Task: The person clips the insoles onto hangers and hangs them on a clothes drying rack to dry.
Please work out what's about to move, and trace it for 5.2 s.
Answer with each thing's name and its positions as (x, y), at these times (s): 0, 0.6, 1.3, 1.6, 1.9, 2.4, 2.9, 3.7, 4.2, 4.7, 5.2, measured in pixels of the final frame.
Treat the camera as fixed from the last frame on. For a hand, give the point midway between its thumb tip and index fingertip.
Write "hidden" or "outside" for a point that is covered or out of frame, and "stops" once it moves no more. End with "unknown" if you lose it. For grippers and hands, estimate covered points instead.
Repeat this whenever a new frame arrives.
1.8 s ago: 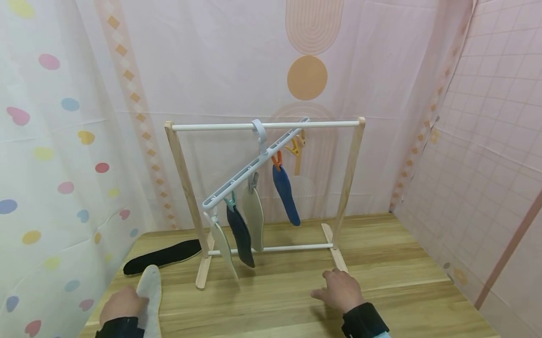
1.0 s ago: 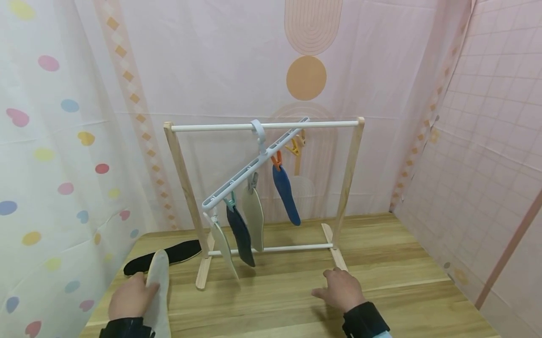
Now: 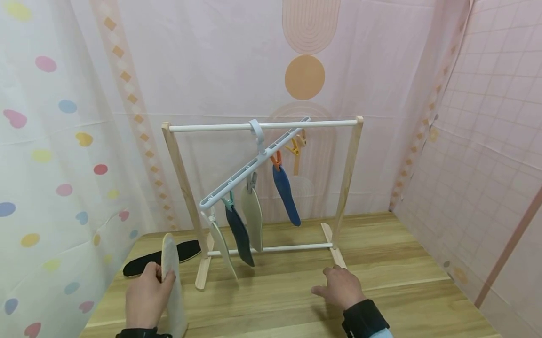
white insole with yellow edge: (174, 285) (189, 280) (207, 281) (217, 280) (227, 278) (229, 271) (231, 266) (249, 263) (259, 254) (268, 249) (277, 243)
left hand: (155, 273) (170, 269) (189, 276) (199, 275) (211, 271) (212, 264) (216, 261) (235, 257) (246, 248) (254, 243) (263, 236)
right hand: (305, 281) (304, 279) (305, 278) (306, 277) (306, 274) (308, 271) (308, 266) (307, 250) (306, 240) (305, 229) (303, 210)

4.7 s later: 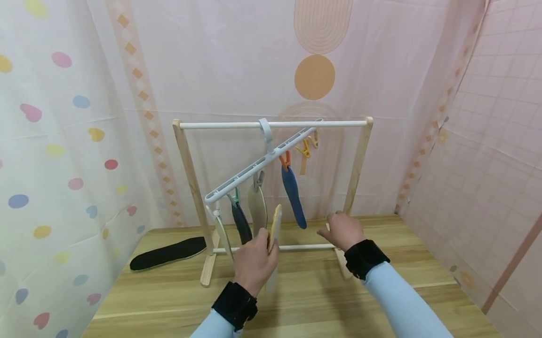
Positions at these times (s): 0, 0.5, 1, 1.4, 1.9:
white insole with yellow edge: (274, 248) (283, 242) (288, 236) (291, 233) (293, 231)
left hand: (261, 241) (269, 234) (275, 229) (277, 227) (280, 225)
right hand: (311, 229) (310, 210) (304, 191) (300, 175) (291, 156)

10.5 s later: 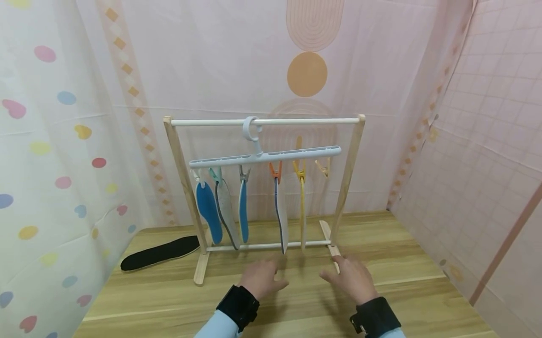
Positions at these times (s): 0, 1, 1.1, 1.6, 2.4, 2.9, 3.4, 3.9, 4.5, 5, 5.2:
left hand: (270, 276) (222, 284) (219, 284) (199, 279) (177, 274) (171, 265) (166, 258) (163, 255) (164, 248) stops
right hand: (313, 265) (315, 274) (315, 274) (315, 275) (316, 278) (316, 278) (318, 280) stops

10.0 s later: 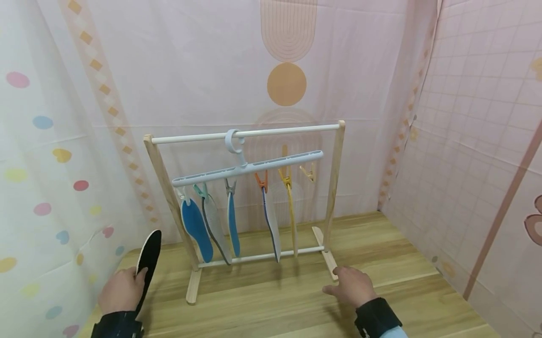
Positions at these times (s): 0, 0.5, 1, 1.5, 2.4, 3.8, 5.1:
black insole: (147, 275) (155, 278) (176, 277) (207, 281) (243, 279) (295, 267) (304, 245)
left hand: (131, 275) (139, 280) (161, 282) (193, 286) (227, 283) (278, 269) (288, 246)
right hand: (316, 280) (316, 279) (315, 277) (314, 274) (313, 274) (315, 264) (317, 208)

